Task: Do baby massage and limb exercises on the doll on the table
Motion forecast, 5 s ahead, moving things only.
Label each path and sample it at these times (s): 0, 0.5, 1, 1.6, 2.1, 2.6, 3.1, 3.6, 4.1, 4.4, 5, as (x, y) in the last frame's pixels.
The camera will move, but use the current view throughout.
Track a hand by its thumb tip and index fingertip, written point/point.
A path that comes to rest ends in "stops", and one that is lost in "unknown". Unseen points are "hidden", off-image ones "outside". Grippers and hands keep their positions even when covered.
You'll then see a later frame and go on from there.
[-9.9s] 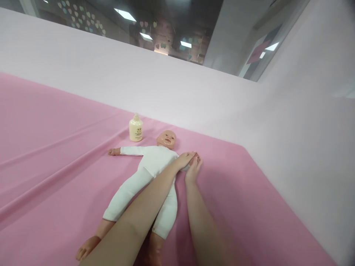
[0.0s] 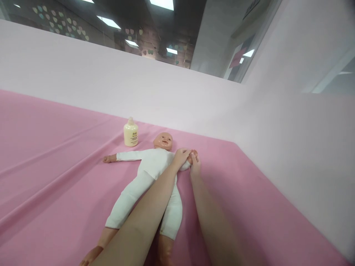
baby doll in white suit: (155, 171) (155, 171) (156, 170) (156, 170) (155, 171) (156, 169) (157, 168) (164, 169) (160, 169) (160, 169) (155, 167)
left hand: (191, 151)/(188, 156) (196, 152)/(187, 157) (192, 148)/(187, 156) (185, 143)/(184, 151) (196, 151)/(196, 153) unknown
right hand: (192, 154)/(191, 153) (198, 155)/(191, 155) (189, 156)/(190, 154) stops

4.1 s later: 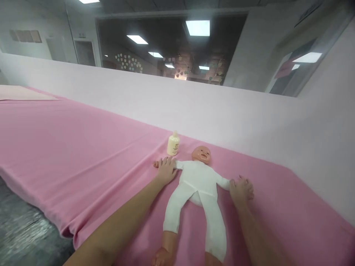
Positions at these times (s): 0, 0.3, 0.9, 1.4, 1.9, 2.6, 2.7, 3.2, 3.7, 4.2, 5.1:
left hand: (176, 169)/(176, 160) (162, 165)/(163, 160) (170, 156)/(170, 152) (176, 163)/(177, 158) (173, 158)/(177, 156) (172, 157)/(176, 153) (171, 156)/(175, 153) (173, 158)/(177, 157) (175, 160)/(175, 153) (171, 158)/(174, 154) (172, 159)/(175, 155)
right hand: (234, 181)/(241, 177) (231, 180)/(238, 173) (180, 162)/(177, 152) (172, 167)/(172, 167) (171, 166)/(173, 166) (171, 166)/(170, 164) (170, 164)/(170, 163) (172, 156)/(172, 165) (173, 155)/(171, 161) (173, 156)/(170, 160) (173, 155)/(170, 158)

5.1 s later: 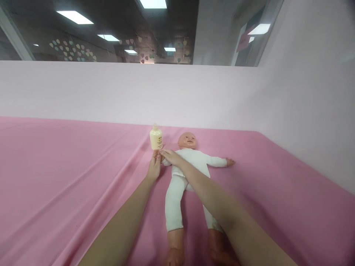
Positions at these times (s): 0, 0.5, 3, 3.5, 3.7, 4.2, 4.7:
left hand: (159, 154)/(161, 149) (165, 156)/(160, 147) (170, 158)/(168, 153) unknown

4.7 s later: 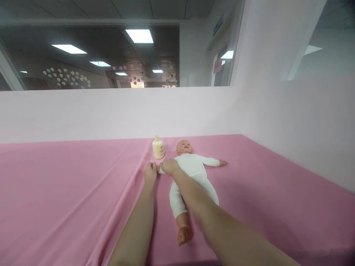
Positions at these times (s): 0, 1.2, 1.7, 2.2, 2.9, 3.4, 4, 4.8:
right hand: (161, 163)/(165, 165) (161, 163)/(164, 165) (162, 163)/(165, 165) (162, 163)/(164, 165) (162, 164)/(164, 165) (163, 164)/(165, 166) (162, 163)/(165, 165) (165, 178)/(162, 172)

